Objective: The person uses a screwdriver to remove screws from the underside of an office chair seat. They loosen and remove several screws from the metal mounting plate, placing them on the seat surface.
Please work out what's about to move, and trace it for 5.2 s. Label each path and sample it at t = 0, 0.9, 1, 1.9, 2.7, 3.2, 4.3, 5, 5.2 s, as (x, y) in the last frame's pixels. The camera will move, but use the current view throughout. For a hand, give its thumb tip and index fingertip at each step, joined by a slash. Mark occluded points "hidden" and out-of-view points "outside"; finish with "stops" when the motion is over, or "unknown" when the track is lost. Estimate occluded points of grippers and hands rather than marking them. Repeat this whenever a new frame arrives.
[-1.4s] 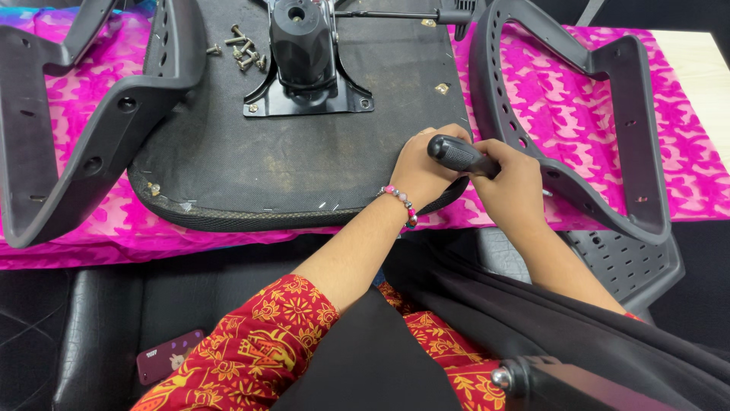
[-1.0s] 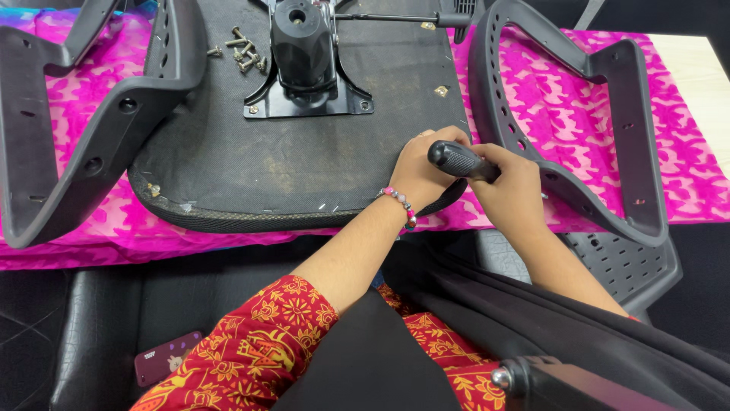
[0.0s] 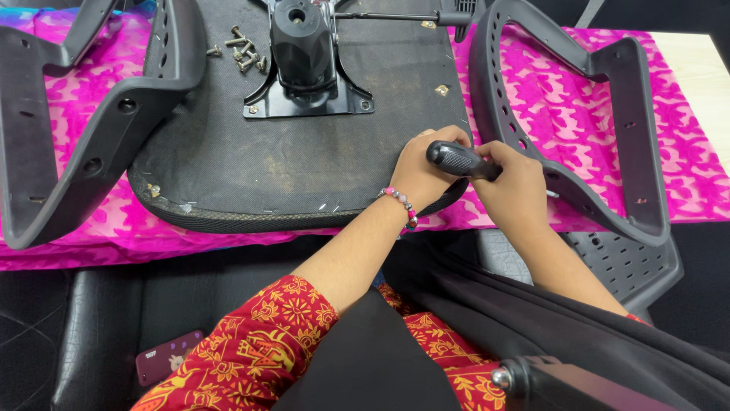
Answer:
black-handled screwdriver: (468, 162) (478, 150) (479, 148) (537, 97) (525, 101) (522, 95) (562, 101) (550, 99) (551, 83)
metal screw: hidden (459, 170) (460, 170) hidden hidden (383, 133) stops
left hand: (469, 165)/(464, 147) (459, 155)/(462, 146) (456, 153)/(460, 143) (387, 141)/(388, 129) (433, 164)/(439, 129) (436, 166)/(440, 136) (467, 152)/(469, 112) (459, 118)/(456, 84) (460, 115)/(455, 81)
right hand: (473, 173)/(476, 153) (475, 162)/(476, 137) (472, 160)/(476, 135) (507, 114)/(507, 101) (477, 127)/(498, 98) (476, 140)/(496, 118) (503, 107)/(523, 94) (492, 94)/(484, 99) (499, 80)/(489, 87)

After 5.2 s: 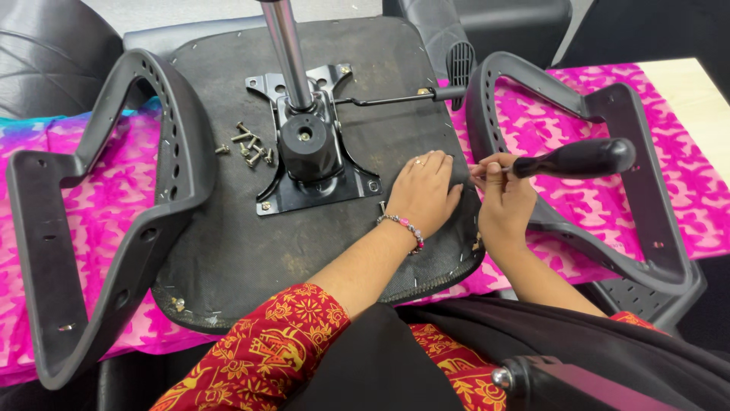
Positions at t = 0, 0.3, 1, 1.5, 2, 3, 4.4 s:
black-handled screwdriver: (545, 163) (542, 121) (506, 111) (495, 111) (486, 102) (479, 94) (484, 104)
left hand: (458, 189)/(449, 157) (452, 175)/(455, 163) (447, 164)/(445, 163) (448, 162)/(443, 163) (447, 164)/(442, 160) (451, 157)/(449, 161) (460, 161)/(451, 157)
right hand: (493, 160)/(483, 164) (486, 143)/(481, 147) (462, 137)/(460, 139) (453, 137)/(455, 137) (450, 138)/(462, 134) (447, 137)/(456, 139) (476, 132)/(462, 121)

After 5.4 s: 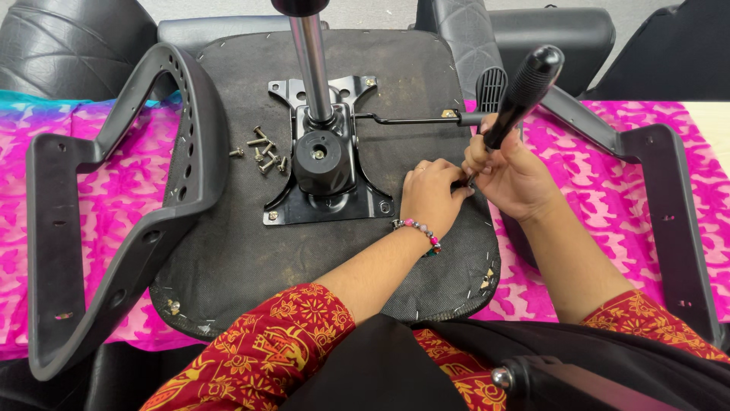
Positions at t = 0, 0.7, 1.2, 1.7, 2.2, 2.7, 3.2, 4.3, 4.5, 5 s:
black-handled screwdriver: (506, 118) (481, 132) (487, 138) (488, 125) (499, 132) (512, 144) (586, 171) (507, 209) stops
right hand: (522, 126)/(483, 134) (503, 130)/(462, 150) (502, 135)/(475, 140) (505, 130)/(469, 139) (507, 126)/(464, 140) (486, 156)/(475, 142) (549, 157)/(543, 144) (490, 187)/(500, 175) stops

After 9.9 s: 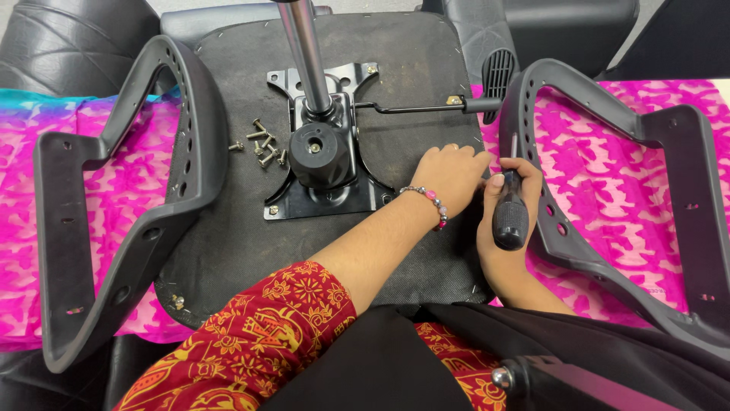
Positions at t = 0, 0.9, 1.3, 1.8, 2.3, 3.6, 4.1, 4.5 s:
black-handled screwdriver: (511, 199) (517, 198) (516, 198) (515, 200) (515, 199) (572, 121) (546, 117) (534, 116)
left hand: (480, 181)/(480, 163) (479, 185)/(492, 165) (480, 182)/(471, 167) (475, 176)/(495, 141) (473, 182)/(478, 172) (487, 185)/(473, 179) stops
right hand: (495, 176)/(505, 162) (502, 175)/(511, 161) (500, 176)/(510, 165) (500, 178)/(510, 165) (500, 177)/(510, 165) (529, 116)/(526, 139) (502, 121)/(505, 136) (491, 127)/(499, 139)

